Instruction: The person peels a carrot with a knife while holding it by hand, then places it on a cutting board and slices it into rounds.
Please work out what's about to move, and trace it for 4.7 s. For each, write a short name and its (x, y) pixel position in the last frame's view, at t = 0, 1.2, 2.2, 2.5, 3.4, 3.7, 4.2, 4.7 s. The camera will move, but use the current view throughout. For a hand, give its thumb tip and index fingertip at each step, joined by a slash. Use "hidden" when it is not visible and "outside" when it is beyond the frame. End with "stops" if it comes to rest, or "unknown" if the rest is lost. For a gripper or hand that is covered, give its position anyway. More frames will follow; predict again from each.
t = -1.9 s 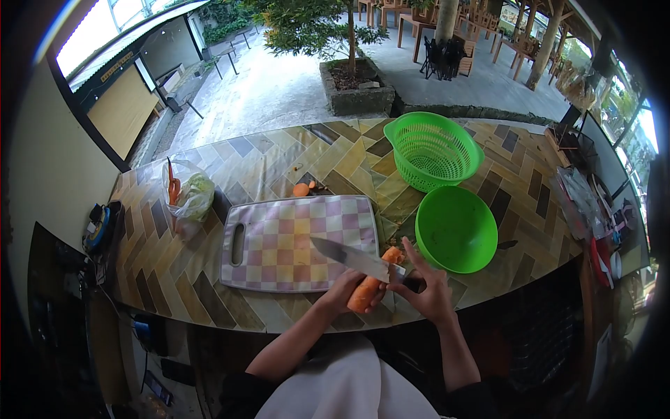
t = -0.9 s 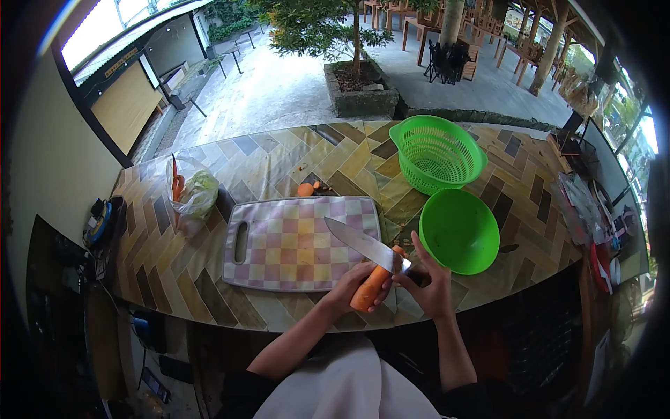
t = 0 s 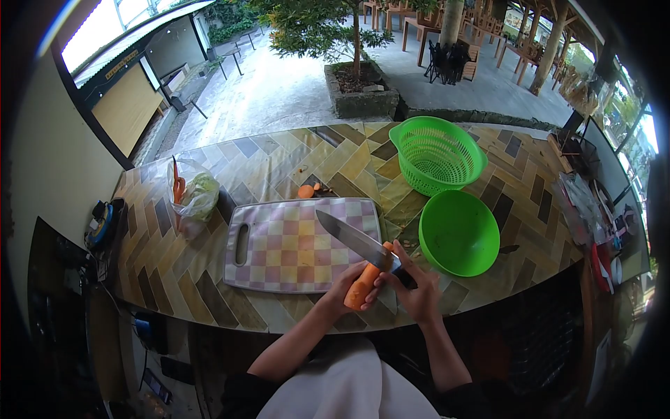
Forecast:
carrot: (368, 277) (363, 263) (372, 270) (374, 271) (382, 266) (389, 257) (386, 265) (367, 269)
kitchen knife with wooden handle: (370, 249) (399, 234) (415, 227) (421, 220) (413, 228) (433, 224) (424, 233) (361, 292)
left hand: (365, 259)/(379, 271) (355, 246)/(372, 259) (363, 253)/(379, 263) (364, 255)/(378, 253) (377, 250)/(385, 236) (385, 242)/(390, 229) (383, 248)/(395, 240) (362, 252)/(376, 254)
right hand: (383, 277)/(396, 242) (405, 262)/(412, 248) (396, 255)/(401, 259) (396, 250)/(398, 254) (380, 267)/(394, 258) (404, 261)/(408, 257) (414, 267)/(411, 260) (385, 309)/(392, 283)

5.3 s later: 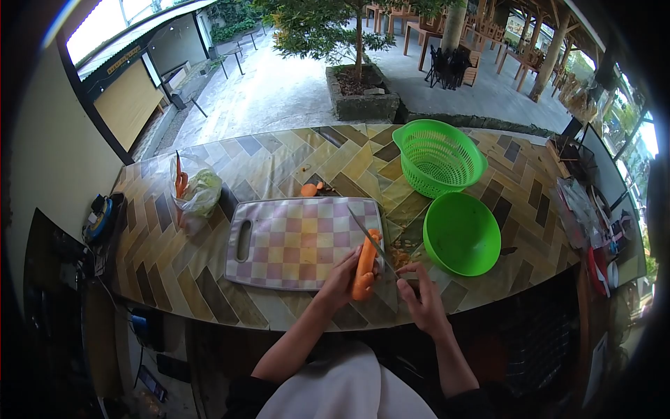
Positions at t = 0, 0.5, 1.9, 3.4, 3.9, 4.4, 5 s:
carrot: (365, 265) (370, 274) (372, 276) (372, 275) (369, 271) (378, 261) (379, 263)
kitchen knife with wooden handle: (381, 252) (386, 245) (379, 244) (374, 251) (368, 254) (409, 235) (424, 232)
left hand: (357, 249)/(373, 246) (365, 250)/(377, 258) (369, 257)/(378, 252) (366, 259)/(373, 257) (360, 254)/(372, 249) (373, 256)/(372, 233) (364, 264)/(361, 249)
right hand: (398, 282)/(402, 274) (398, 269)/(405, 261) (385, 272)/(401, 267) (378, 277)/(394, 267) (383, 273)/(395, 272) (411, 267)/(418, 267) (404, 260)/(412, 254)

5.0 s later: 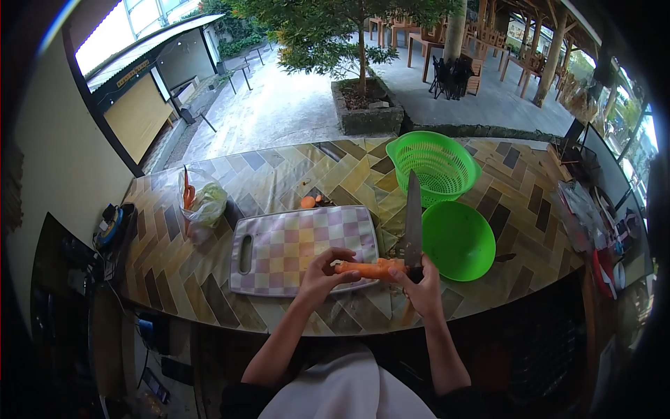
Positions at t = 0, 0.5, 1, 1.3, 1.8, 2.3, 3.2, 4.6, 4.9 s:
carrot: (371, 270) (355, 267) (348, 268) (355, 268) (299, 243) (249, 237) (369, 291) (333, 278) (309, 264)
kitchen knife with wooden handle: (414, 240) (408, 237) (383, 222) (392, 224) (390, 233) (316, 281) (390, 264) (354, 257) (334, 246)
left hand: (356, 271)/(354, 257) (336, 261)/(345, 269) (336, 268)/(350, 274) (338, 277)/(349, 276) (287, 252)/(291, 251) (250, 241)/(255, 246) (374, 319)/(373, 300) (345, 312)/(338, 293) (327, 296)/(323, 280)
right hand: (394, 267)/(403, 262) (403, 261)/(403, 261) (354, 259)/(383, 248) (375, 244)/(389, 245) (376, 251)/(381, 257) (334, 319)/(331, 293) (389, 285)/(385, 284) (399, 275)/(398, 265) (368, 281)/(374, 257)

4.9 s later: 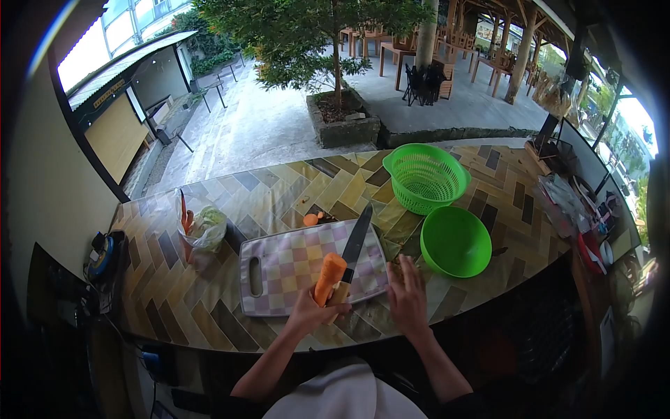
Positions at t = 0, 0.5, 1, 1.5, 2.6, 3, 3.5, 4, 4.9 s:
carrot: (328, 280) (326, 280) (327, 280) (328, 279) (336, 279) (309, 280) (305, 267) (281, 250) (309, 274)
kitchen knife with wooden handle: (350, 260) (341, 257) (342, 255) (345, 254) (356, 251) (377, 253) (354, 271) (329, 271) (364, 246)
left hand: (350, 307)/(342, 293) (345, 301)/(336, 290) (347, 301)/(337, 290) (350, 299)/(341, 288) (354, 298)/(350, 284) (313, 283)/(302, 283) (308, 276)/(315, 255) (290, 253)/(282, 235) (316, 283)/(320, 262)
right hand: (383, 289)/(387, 265) (357, 307)/(362, 276) (356, 281)/(368, 253) (397, 269)/(396, 266) (355, 277)/(350, 268) (378, 281)/(379, 279) (358, 297)/(363, 291) (329, 285)/(326, 288) (363, 268)/(368, 265)

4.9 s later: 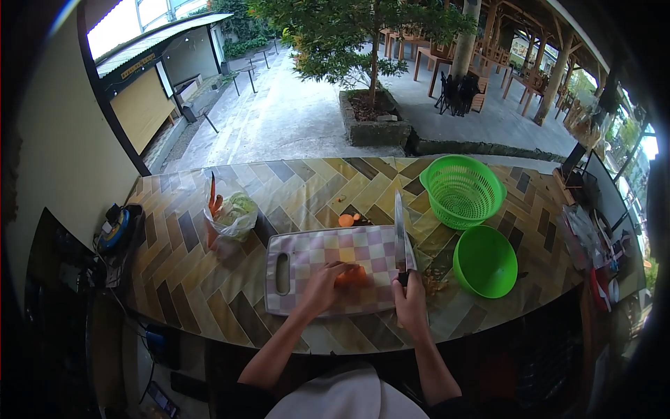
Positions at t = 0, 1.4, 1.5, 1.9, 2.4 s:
kitchen knife with wooden handle: (401, 256) (373, 278) (370, 272) (371, 281) (369, 282)
right hand: (398, 278)/(402, 275) (374, 296)/(382, 301) (370, 289)/(379, 294) (373, 300)/(381, 305) (370, 302)/(378, 306)

